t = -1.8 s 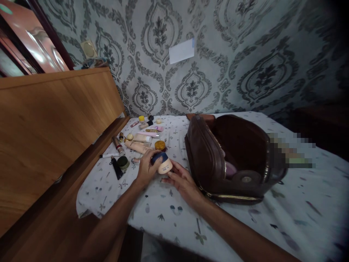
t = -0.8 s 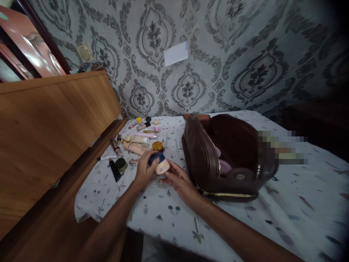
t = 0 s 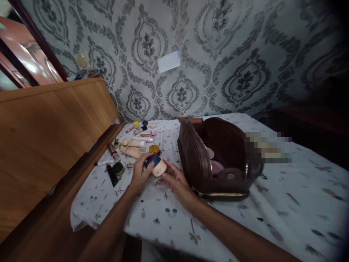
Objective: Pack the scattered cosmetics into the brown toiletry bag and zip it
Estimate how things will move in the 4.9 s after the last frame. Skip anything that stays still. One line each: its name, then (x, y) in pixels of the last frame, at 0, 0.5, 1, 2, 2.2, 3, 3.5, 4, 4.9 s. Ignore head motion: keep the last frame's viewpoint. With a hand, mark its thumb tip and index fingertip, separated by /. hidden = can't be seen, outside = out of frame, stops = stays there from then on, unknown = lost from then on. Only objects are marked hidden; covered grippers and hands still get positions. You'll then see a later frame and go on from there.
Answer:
cream jar with blue lid: (156, 166) (156, 165) (175, 133) (201, 134) stops
dark red jar with gold lid: (154, 150) (154, 150) (154, 150) (154, 150) (154, 150) (154, 150) (154, 150) (156, 151) (159, 165)
left hand: (154, 161)/(156, 155) (155, 163)/(155, 155) (176, 127)/(174, 119) (200, 135)/(200, 131) (200, 136)/(202, 131) unknown
right hand: (163, 172)/(162, 160) (168, 171)/(165, 162) (167, 168)/(162, 168) (158, 182)/(157, 180) (159, 181)/(156, 179) (157, 181)/(157, 180) (162, 182)/(158, 178) (162, 181)/(158, 178) (167, 164)/(162, 164)

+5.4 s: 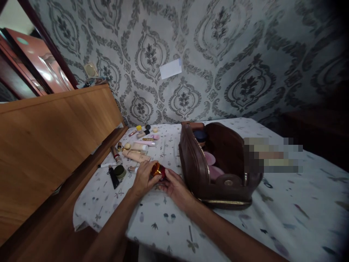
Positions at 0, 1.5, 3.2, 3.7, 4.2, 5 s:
dark red jar with gold lid: (159, 171) (158, 172) (216, 145) (207, 148) stops
left hand: (161, 175)/(159, 162) (159, 174)/(159, 162) (216, 152)/(217, 144) (203, 153)/(213, 146) (203, 153)/(211, 145) (150, 142)/(152, 140)
right hand: (164, 170)/(161, 169) (163, 170)/(161, 169) (171, 164)/(159, 172) (169, 163)/(159, 173) (169, 165)/(158, 174) (168, 167)/(159, 173)

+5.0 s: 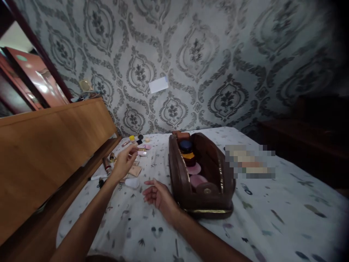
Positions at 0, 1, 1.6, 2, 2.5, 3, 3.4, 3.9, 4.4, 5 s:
white bottle with silver cap: (130, 183) (127, 184) (137, 187) (141, 180) (152, 165) (174, 160) (193, 156) (194, 164) (218, 179) (219, 178)
left hand: (137, 153)/(140, 151) (122, 188)/(124, 186) (133, 188)/(132, 180) (139, 176)/(136, 172) (145, 160)/(143, 155) unknown
right hand: (153, 177)/(146, 184) (150, 180)/(145, 185) (151, 188)/(147, 185) (153, 182)/(143, 188) (156, 180)/(143, 190) stops

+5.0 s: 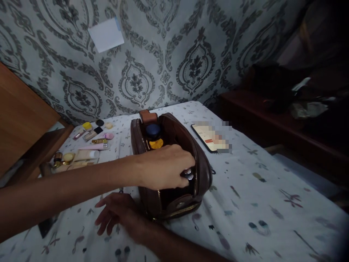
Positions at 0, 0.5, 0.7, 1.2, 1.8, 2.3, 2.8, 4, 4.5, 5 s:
white bottle with silver cap: (189, 175) (155, 161) (152, 166) (152, 170) (152, 167) (154, 164) (154, 163) hidden hidden hidden
left hand: (184, 177)/(180, 178) (155, 159)/(155, 158) (152, 163)/(155, 161) (154, 168)/(153, 163) (154, 174)/(153, 163) (152, 164)/(157, 161) (151, 170)/(156, 164) (34, 204)/(44, 198) (54, 201)/(52, 192) (42, 191)/(45, 187)
right hand: (104, 197)/(97, 209) (104, 198)/(96, 209) (103, 197)/(96, 209) (103, 198)/(95, 210) (101, 200)/(95, 210) (102, 202)/(95, 212) (100, 203)/(95, 213) (90, 210)/(89, 214) (87, 215)/(87, 218) (86, 215)/(86, 218)

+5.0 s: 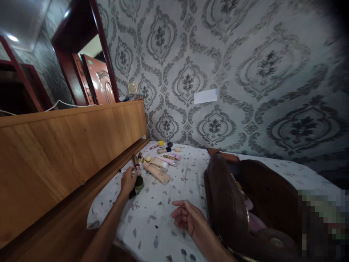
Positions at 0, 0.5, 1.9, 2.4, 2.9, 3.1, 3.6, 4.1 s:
foundation bottle with black cap: (164, 151) (164, 151) (166, 150) (165, 149) (165, 149) (172, 168) (179, 195) (175, 201)

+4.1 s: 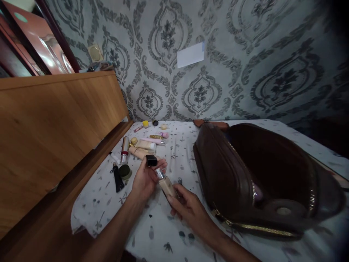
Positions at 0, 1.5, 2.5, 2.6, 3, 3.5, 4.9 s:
foundation bottle with black cap: (166, 186) (174, 179) (186, 184) (188, 187) (190, 181) (334, 126) (280, 176)
left hand: (146, 154)/(156, 159) (164, 165)/(165, 165) (172, 181)/(169, 167) (172, 186)/(168, 168) (170, 178)/(164, 160) (285, 129)/(268, 112) (261, 173)/(266, 170)
right hand: (166, 196)/(168, 199) (174, 188)/(175, 195) (175, 195)/(174, 190) (174, 197)/(176, 193) (171, 208)/(176, 176) (169, 213)/(165, 192) (168, 209)/(163, 200)

